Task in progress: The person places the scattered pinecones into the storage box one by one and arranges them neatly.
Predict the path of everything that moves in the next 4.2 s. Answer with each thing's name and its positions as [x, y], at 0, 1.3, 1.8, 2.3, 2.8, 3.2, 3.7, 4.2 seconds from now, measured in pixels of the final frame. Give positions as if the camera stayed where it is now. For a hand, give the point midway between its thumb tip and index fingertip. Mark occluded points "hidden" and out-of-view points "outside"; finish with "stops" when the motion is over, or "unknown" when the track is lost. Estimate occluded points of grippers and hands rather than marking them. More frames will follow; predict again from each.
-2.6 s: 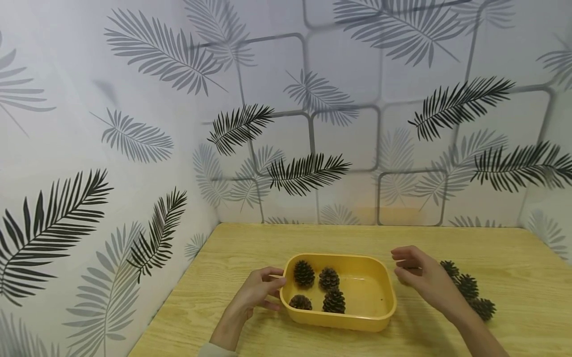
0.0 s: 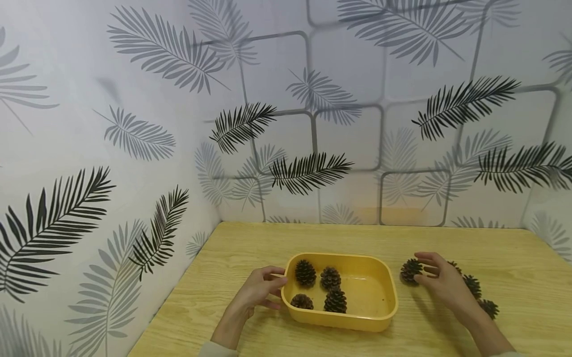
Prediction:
right hand: [406, 257] [399, 260] [398, 259] [398, 258] [398, 256] [395, 253] [395, 251] [392, 249]

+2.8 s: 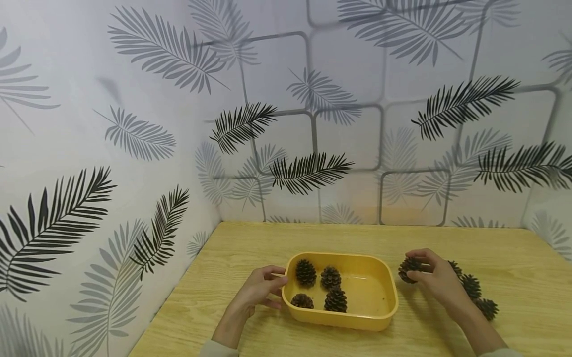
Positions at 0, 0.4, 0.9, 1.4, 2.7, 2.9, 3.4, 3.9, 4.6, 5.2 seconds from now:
brown pinecone: [410, 270] [409, 265] [408, 264] [405, 262] [387, 260] [386, 260] [377, 263] [371, 265] [362, 265] [358, 266]
right hand: [398, 256] [395, 253] [395, 250] [392, 248] [376, 247] [374, 247] [366, 249] [360, 252] [351, 253] [347, 255]

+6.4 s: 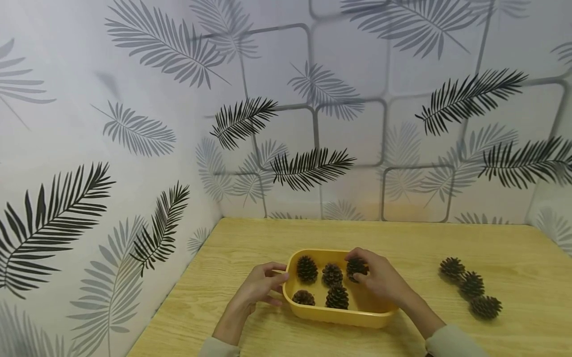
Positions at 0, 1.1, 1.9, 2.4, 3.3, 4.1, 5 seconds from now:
right hand: [345, 261] [347, 261] [347, 258] [349, 256] [359, 254] [376, 250] [401, 252]

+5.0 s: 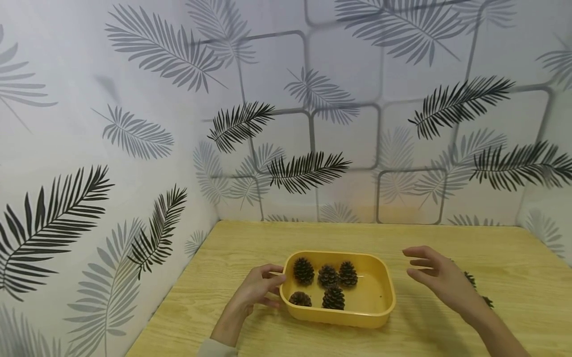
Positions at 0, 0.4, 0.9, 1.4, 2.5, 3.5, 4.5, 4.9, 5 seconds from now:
brown pinecone: [487, 302] [487, 302] [487, 302] [487, 302] [487, 302] [487, 302] [479, 300] [480, 294] [481, 292]
right hand: [396, 253] [407, 254] [420, 256] [443, 260] [464, 267] [462, 284] [459, 286] [459, 276] [460, 275]

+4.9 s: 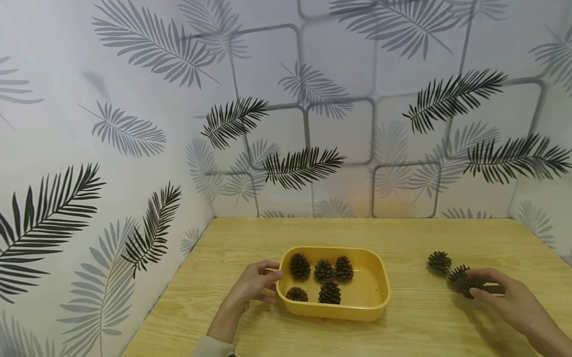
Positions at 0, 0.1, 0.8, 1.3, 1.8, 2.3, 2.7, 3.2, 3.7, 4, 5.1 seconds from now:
brown pinecone: [472, 287] [472, 285] [470, 280] [462, 278] [448, 276] [433, 271] [424, 270] [412, 267] [400, 267] [395, 268] [378, 272]
right hand: [452, 269] [453, 268] [452, 263] [444, 263] [434, 262] [421, 257] [412, 256] [401, 255] [389, 255] [384, 256] [369, 259]

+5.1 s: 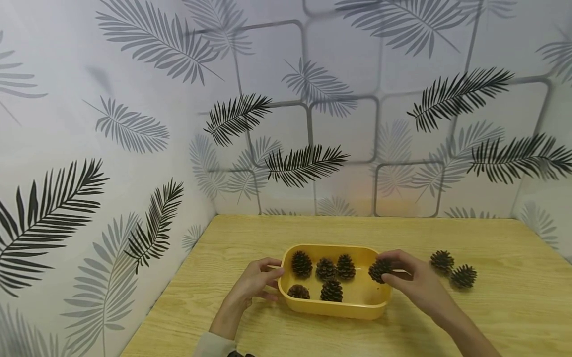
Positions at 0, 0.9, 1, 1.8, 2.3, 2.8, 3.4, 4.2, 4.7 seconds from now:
brown pinecone: [381, 271] [370, 274] [368, 274] [361, 278] [356, 282] [355, 284] [357, 295] stops
right hand: [371, 258] [361, 262] [360, 262] [351, 266] [347, 270] [346, 274] [345, 282] [348, 277] [346, 273]

